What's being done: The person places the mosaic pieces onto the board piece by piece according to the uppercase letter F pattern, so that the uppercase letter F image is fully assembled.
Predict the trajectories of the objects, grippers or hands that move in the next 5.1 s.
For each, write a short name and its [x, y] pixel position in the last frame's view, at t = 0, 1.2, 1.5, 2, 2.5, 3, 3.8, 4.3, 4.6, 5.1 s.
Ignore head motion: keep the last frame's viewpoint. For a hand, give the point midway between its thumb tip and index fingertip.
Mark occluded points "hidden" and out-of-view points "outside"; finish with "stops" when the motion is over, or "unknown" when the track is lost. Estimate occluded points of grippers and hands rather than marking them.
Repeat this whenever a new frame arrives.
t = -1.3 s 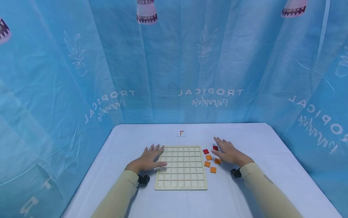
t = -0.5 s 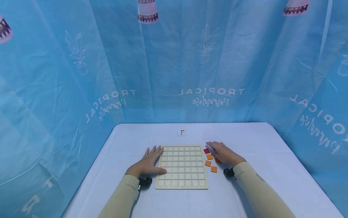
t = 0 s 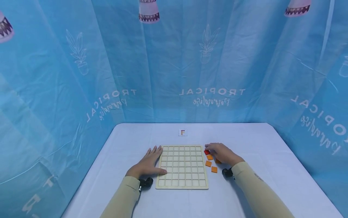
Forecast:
red square tile: [207, 152] [206, 149] [205, 146] [198, 145] [191, 146] [185, 147] [178, 152] stops
right hand: [203, 151] [202, 150] [200, 147] [194, 146] [187, 146] [181, 148] [173, 151] stops

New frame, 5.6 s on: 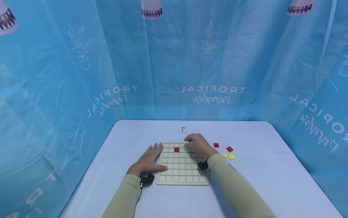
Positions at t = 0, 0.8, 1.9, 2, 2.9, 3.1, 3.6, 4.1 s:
red square tile: [216, 145] hidden [216, 145] [216, 145] [205, 143] [202, 143] [196, 144] [191, 146]
right hand: [181, 143] [203, 139] [211, 145] [211, 145] [201, 143] [198, 143] [192, 144] [187, 145]

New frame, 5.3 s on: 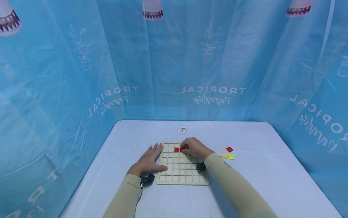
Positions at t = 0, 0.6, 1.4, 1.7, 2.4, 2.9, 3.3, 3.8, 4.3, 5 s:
red square tile: [229, 149] [229, 149] [229, 149] [229, 149] [229, 149] [229, 148] [229, 148] [226, 146] [221, 145] [210, 146]
right hand: [177, 149] [179, 148] [197, 145] [207, 144] [221, 145] [223, 148] [223, 148] [220, 146] [216, 145] [205, 146]

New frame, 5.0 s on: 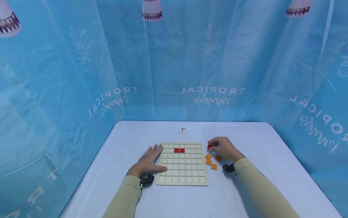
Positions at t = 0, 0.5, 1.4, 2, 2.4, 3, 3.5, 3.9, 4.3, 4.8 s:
red square tile: [209, 147] [196, 150] [187, 150] stops
right hand: [205, 146] [191, 149] [182, 149] [186, 146] [197, 146] [201, 155] [203, 155] [204, 155] [205, 154] [203, 152]

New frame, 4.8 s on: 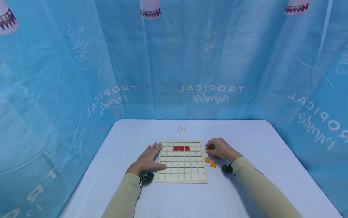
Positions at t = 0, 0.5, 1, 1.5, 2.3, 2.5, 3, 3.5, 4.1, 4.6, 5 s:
orange square tile: [207, 150] [201, 149] [191, 148] [180, 149] [175, 152] stops
right hand: [202, 150] [196, 147] [186, 147] [176, 150] [170, 152] [170, 153] [173, 152] [185, 149] [202, 147] [202, 152] [202, 157]

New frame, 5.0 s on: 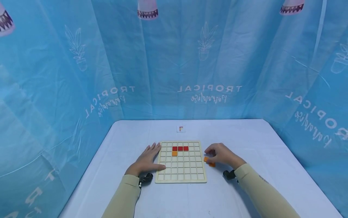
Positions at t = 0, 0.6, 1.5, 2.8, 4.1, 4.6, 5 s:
orange square tile: [206, 159] [206, 159] [204, 153] [185, 154] [174, 159] stops
right hand: [201, 157] [201, 158] [199, 152] [180, 154] [169, 159] [179, 149] [196, 145]

